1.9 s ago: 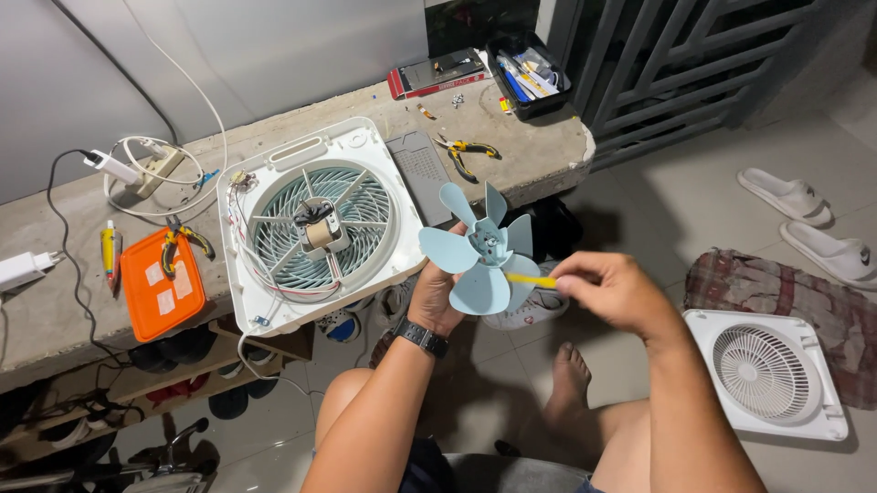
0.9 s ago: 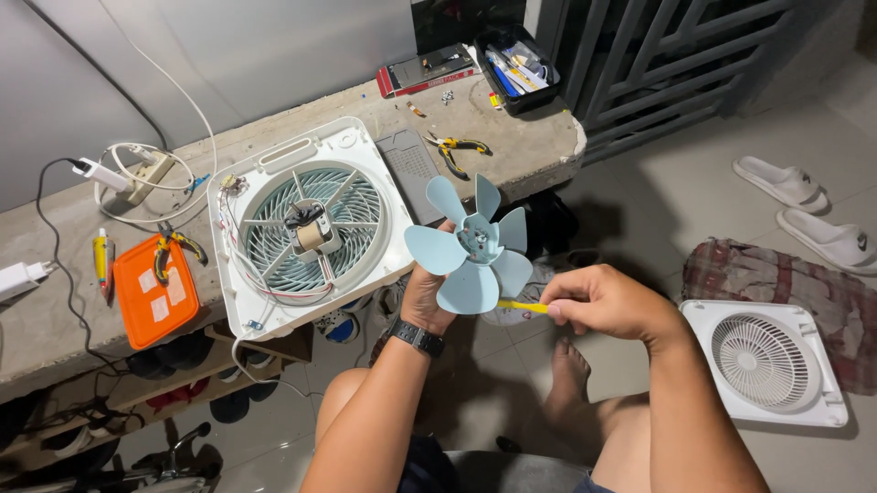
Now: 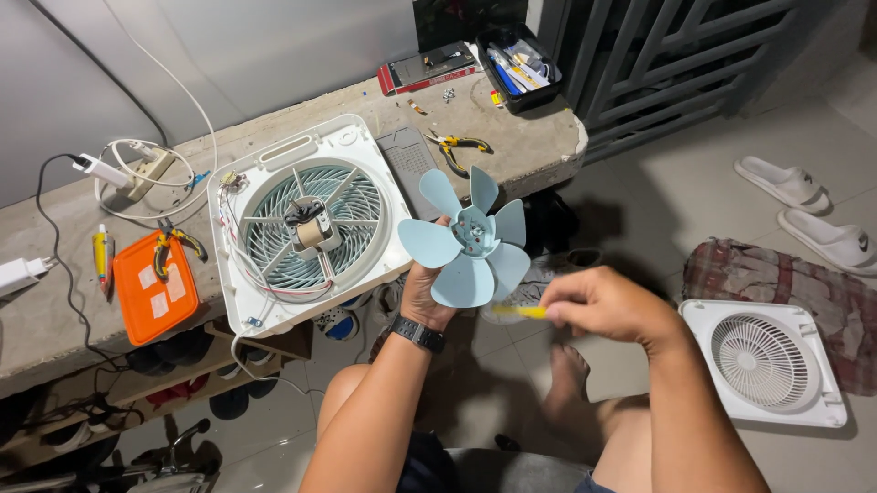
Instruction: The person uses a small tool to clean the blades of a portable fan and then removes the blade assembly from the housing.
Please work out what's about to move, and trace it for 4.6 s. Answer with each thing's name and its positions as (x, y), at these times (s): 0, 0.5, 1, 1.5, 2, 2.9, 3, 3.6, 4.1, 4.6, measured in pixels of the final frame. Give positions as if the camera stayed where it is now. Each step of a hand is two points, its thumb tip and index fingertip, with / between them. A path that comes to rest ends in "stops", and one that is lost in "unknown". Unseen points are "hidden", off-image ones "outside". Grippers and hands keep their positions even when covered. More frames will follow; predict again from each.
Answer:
light blue fan blade assembly: (471, 234) (470, 233) (475, 234) (482, 242) (487, 248) (472, 238) stops
yellow toothbrush: (533, 312) (547, 312) (553, 306) (527, 268) (532, 279) (540, 289) (546, 317) (571, 254) (561, 300) (554, 268)
left hand: (449, 245)/(454, 211) (450, 250)/(450, 213) (456, 247)/(457, 212) (476, 245)/(478, 219) (468, 252)/(474, 224) (450, 235)/(458, 225) (447, 235)/(456, 226) (449, 236)/(458, 223) (455, 238)/(464, 222) (462, 240)/(471, 222)
right hand: (555, 313)/(541, 312) (566, 314)/(556, 313) (570, 307)/(558, 303) (548, 273)/(537, 265) (548, 279)/(536, 272) (557, 288)/(543, 280) (563, 312)/(550, 305) (588, 260)/(580, 251) (578, 298)/(567, 298) (568, 271)/(559, 260)

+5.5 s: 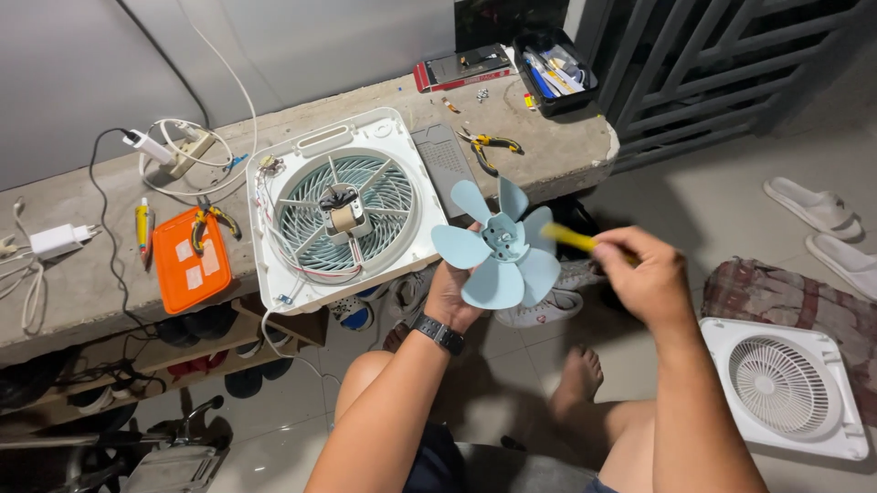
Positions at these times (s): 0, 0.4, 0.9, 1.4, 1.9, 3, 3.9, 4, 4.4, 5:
light blue fan blade assembly: (502, 241) (510, 252) (514, 249) (548, 216) (568, 213) (566, 170) (521, 157) (508, 150) (484, 120) (483, 116)
yellow toothbrush: (585, 242) (574, 218) (516, 233) (563, 188) (616, 173) (608, 168) (570, 174) (558, 160) (529, 107) (526, 118)
left hand: (495, 240)/(502, 217) (505, 249)/(505, 224) (509, 243)/(499, 230) (504, 264)/(501, 254) (514, 275)/(513, 247) (504, 280)/(504, 242) (481, 246)/(481, 269) (489, 247)/(483, 278) (519, 282)/(518, 273) (508, 294)/(504, 291)
right hand: (597, 246)/(595, 236) (561, 236)/(555, 229) (492, 289)/(508, 221) (607, 185)/(592, 198) (618, 184)/(593, 188) (621, 180)/(594, 188) (561, 169)/(565, 191) (545, 157)/(554, 179) (515, 120)/(526, 126) (516, 128)/(549, 112)

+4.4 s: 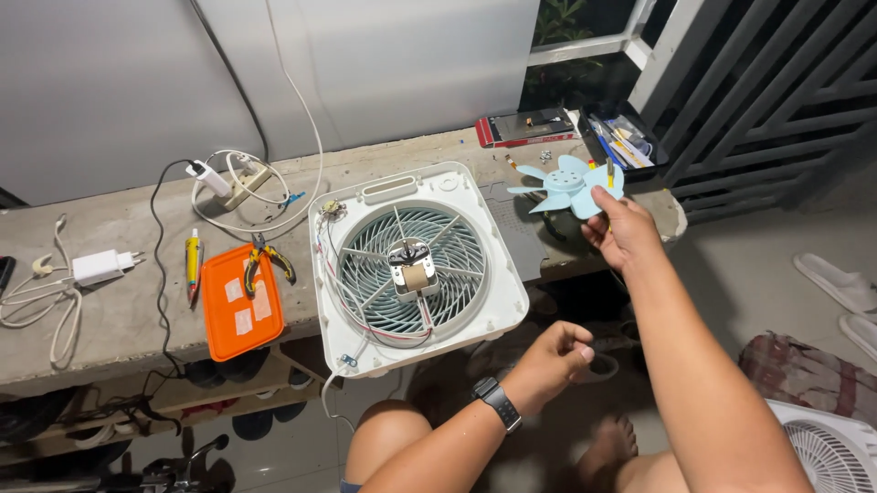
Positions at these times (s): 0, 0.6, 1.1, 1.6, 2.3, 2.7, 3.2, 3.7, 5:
yellow toothbrush: (610, 177) (598, 184) (616, 197) (622, 213) stops
left hand: (590, 351)/(588, 341) (580, 364)/(573, 360) (572, 365)/(566, 352) (558, 330)/(553, 352) (524, 293)/(553, 338) (536, 336)/(557, 322) (472, 374)/(498, 395) (346, 401)/(403, 365) (423, 420)/(425, 372)
right hand: (593, 187)/(601, 192) (588, 193)/(619, 179) (619, 210)/(632, 199) (614, 256)/(620, 245) (524, 386)/(517, 334) (559, 385)/(532, 320) (515, 425)/(506, 434) (487, 392)/(463, 370) outside/(449, 442)

